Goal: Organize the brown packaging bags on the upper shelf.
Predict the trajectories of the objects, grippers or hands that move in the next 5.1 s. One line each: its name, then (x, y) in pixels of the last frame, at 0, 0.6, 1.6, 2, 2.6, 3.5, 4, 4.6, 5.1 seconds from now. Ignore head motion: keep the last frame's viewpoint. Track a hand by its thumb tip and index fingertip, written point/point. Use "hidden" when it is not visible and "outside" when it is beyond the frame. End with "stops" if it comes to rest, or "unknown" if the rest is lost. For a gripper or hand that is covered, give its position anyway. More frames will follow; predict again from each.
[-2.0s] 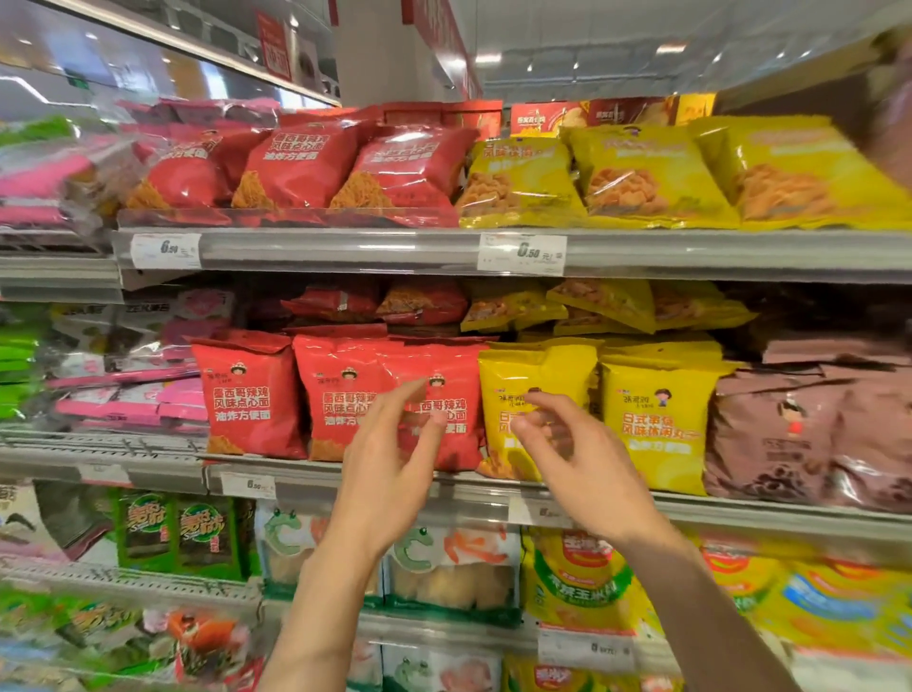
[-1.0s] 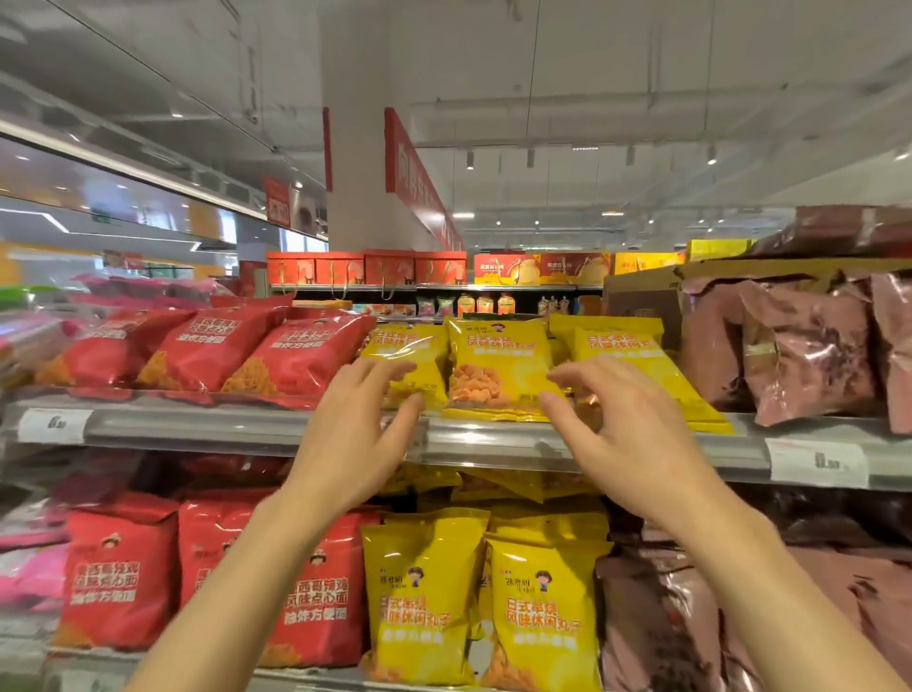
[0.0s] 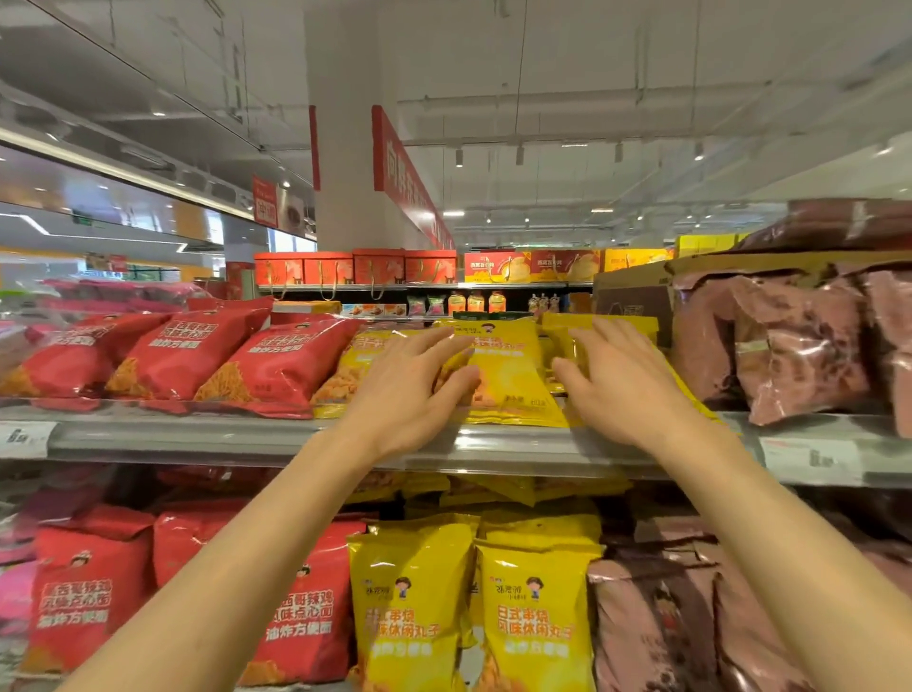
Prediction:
brown chocolate donut snack bag: (798, 347) (798, 347) (798, 347) (794, 346) (766, 317) (770, 328) (786, 338) (791, 336) (783, 340)
brown chocolate donut snack bag: (893, 351) (893, 351) (893, 351) outside outside outside stops
left hand: (474, 367)/(470, 338) (480, 379)/(475, 349) (895, 356)/(801, 275) (840, 336)/(770, 271) (806, 330)/(699, 308) (812, 348)/(718, 295) (792, 332)/(757, 265) (787, 345)/(753, 270) (766, 395)/(743, 283)
right hand: (556, 359)/(571, 335) (578, 373)/(594, 327) outside outside (892, 378)/(906, 313) (844, 362)/(827, 292) (830, 369)/(822, 280) (841, 372)/(807, 288) (821, 388)/(797, 303)

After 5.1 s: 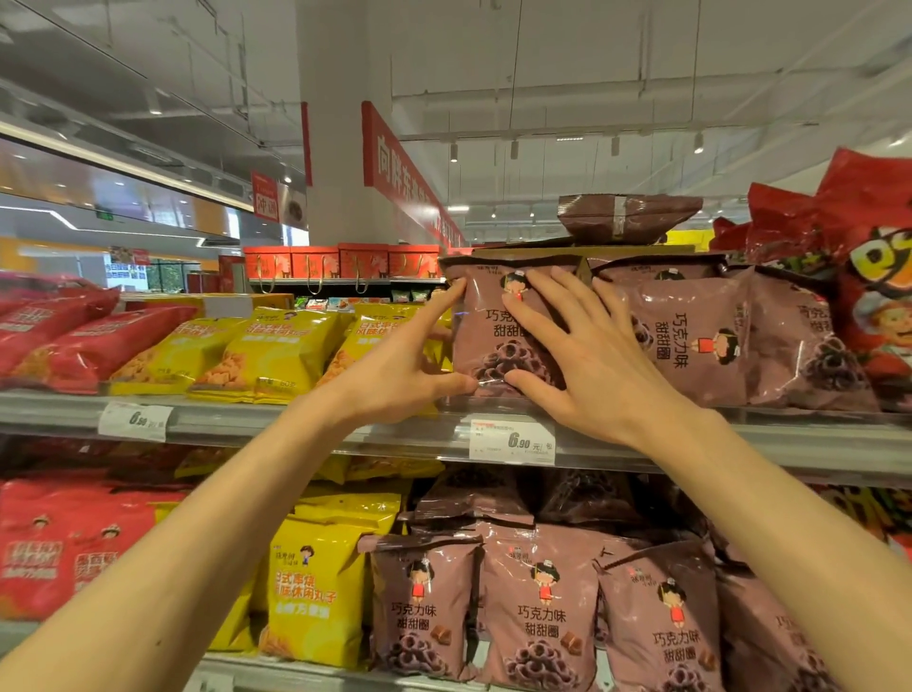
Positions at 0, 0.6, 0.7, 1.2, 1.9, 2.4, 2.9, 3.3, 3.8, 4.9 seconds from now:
brown chocolate donut snack bag: (673, 340) (673, 340) (673, 340) (673, 340) (717, 316) (735, 296) (658, 327) (658, 322) (650, 322) (663, 325)
left hand: (474, 379)/(464, 274) (487, 342)/(480, 279) (492, 347)/(481, 284) (604, 365)/(604, 314) (702, 284)/(662, 265) (625, 271)/(618, 236) (561, 331)/(548, 269) (539, 326)/(531, 267) (540, 327)/(530, 271) (689, 334)/(676, 266)
right hand: (512, 372)/(510, 293) (531, 347)/(545, 279) (530, 347)/(544, 278) (729, 351)/(756, 313) (784, 321)/(766, 310) (758, 295)/(767, 267) (681, 292)/(716, 244) (606, 332)/(608, 269) (589, 334)/(599, 271) (761, 341)/(798, 289)

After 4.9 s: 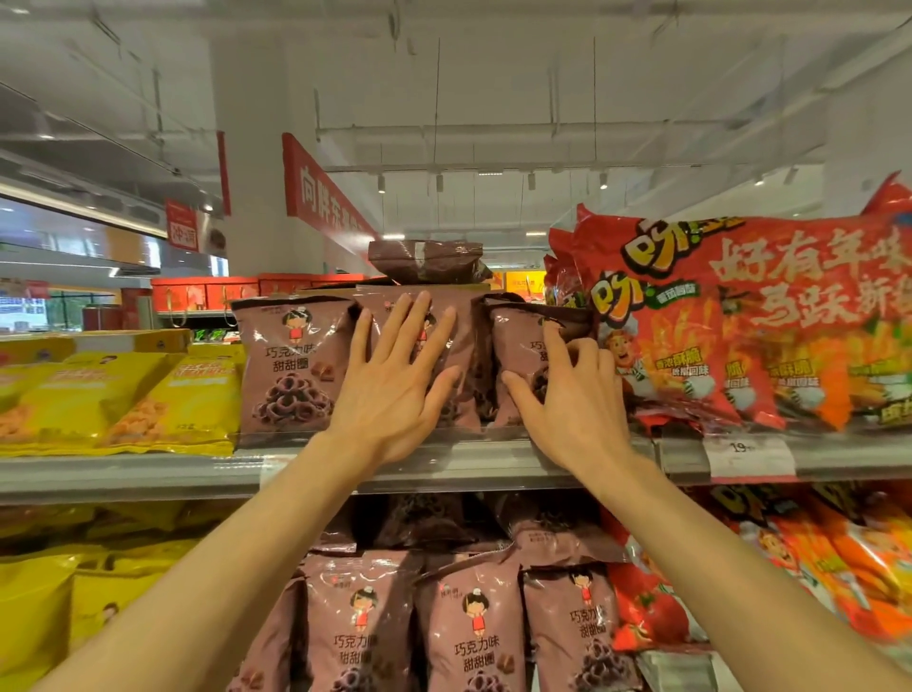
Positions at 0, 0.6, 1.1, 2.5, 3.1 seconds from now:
left hand: (451, 365)/(445, 306) (461, 359)/(457, 307) (516, 289)/(511, 294) (442, 357)/(431, 300) (452, 401)/(423, 334)
right hand: (514, 369)/(550, 323) (521, 360)/(565, 316) (523, 366)/(555, 314) (506, 365)/(529, 317) (521, 405)/(562, 342)

